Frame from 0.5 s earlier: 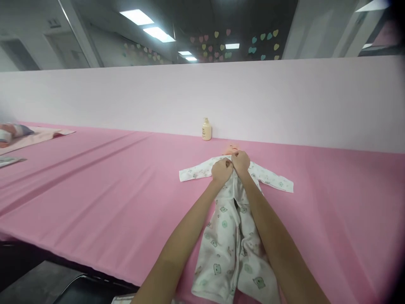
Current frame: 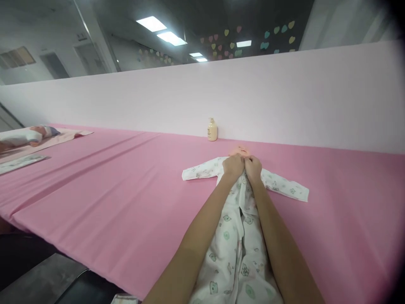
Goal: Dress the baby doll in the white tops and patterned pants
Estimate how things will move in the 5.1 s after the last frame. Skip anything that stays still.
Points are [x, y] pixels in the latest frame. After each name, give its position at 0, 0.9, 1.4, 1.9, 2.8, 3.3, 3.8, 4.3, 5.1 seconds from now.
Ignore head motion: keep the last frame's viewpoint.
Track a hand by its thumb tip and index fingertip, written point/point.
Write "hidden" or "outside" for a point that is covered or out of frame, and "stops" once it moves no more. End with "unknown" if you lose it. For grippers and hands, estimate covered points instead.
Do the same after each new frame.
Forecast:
left hand: [243, 157]/[240, 161] [239, 155]/[239, 158] [241, 151]/[242, 151] [239, 155]/[239, 158] [241, 153]/[242, 155] [240, 168]/[244, 159] [241, 164]/[247, 158] [243, 170]/[242, 170] [235, 181]/[239, 178]
right hand: [248, 159]/[244, 160] [245, 158]/[242, 155] [245, 157]/[243, 156] [244, 157]/[244, 155] [248, 157]/[248, 153] [245, 168]/[243, 168] [248, 165]/[246, 163] [252, 173]/[249, 171] [242, 179]/[242, 180]

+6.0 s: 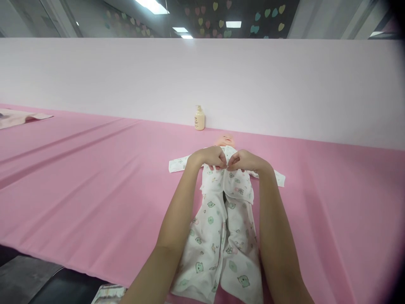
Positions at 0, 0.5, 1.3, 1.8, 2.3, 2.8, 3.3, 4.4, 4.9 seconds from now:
white patterned baby top: [227, 177] [226, 177] [227, 176] [257, 176] [195, 169] stops
white patterned baby pants: [221, 242] [221, 242] [221, 242] [221, 242] [224, 238] [220, 263] [215, 286] outside outside
left hand: [224, 169]/[225, 170] [223, 169]/[224, 171] [230, 168]/[231, 164] [190, 153]/[188, 145] [229, 185]/[230, 168] [222, 216]/[208, 205] [222, 265]/[212, 247] outside unknown
right hand: [230, 171]/[230, 170] [229, 169]/[227, 168] [228, 163]/[232, 166] [279, 171]/[282, 168] [229, 184]/[235, 173] [227, 214]/[240, 204] [237, 229]/[236, 230] outside unknown

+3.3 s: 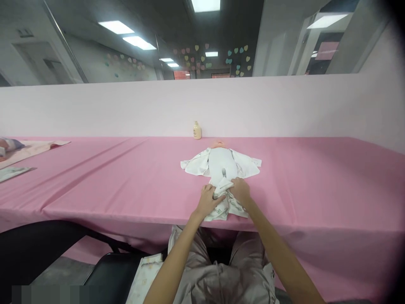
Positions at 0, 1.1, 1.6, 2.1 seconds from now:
white patterned baby pants: [223, 199] [229, 243] [243, 300] [231, 261]
left hand: [226, 196]/[219, 194] [214, 247]/[222, 237] outside [213, 289]/[206, 267]
right hand: [232, 186]/[232, 187] [243, 261]/[238, 258] unknown

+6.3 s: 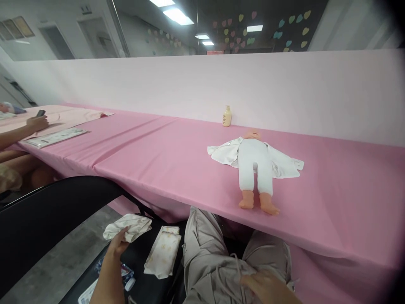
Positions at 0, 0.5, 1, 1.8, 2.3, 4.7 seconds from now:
white patterned baby top: [228, 154] [228, 154] [228, 154] [219, 154] [223, 158] [259, 162]
right hand: [247, 301]/[241, 289] [240, 295]/[236, 284] [258, 223]/[254, 227] [237, 145]/[237, 146] [228, 147]/[226, 143] [266, 152]/[264, 147]

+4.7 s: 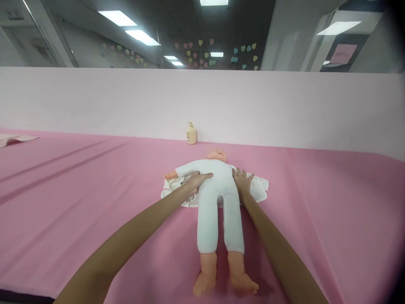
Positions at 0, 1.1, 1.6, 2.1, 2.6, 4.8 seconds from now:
baby doll: [218, 186] [195, 183] [153, 170] [127, 171] [135, 172] [135, 172]
right hand: [234, 176]/[232, 169] [215, 175]/[209, 176] [164, 165]/[169, 162] [139, 160]/[142, 162] [161, 166]/[167, 153] unknown

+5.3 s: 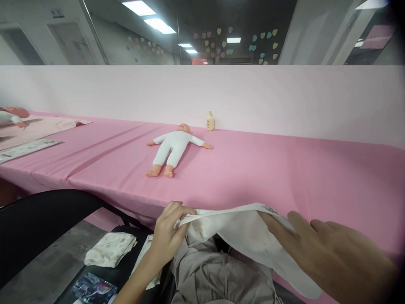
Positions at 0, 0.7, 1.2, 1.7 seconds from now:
white patterned baby top: [244, 232] [235, 227] [233, 230] [227, 226]
left hand: [188, 218]/[193, 216] [193, 240]/[219, 230] [203, 209]/[200, 214] [217, 205]/[214, 205]
right hand: [298, 233]/[270, 220] [276, 210]/[262, 216] [263, 200]/[298, 213] [241, 203]/[246, 207]

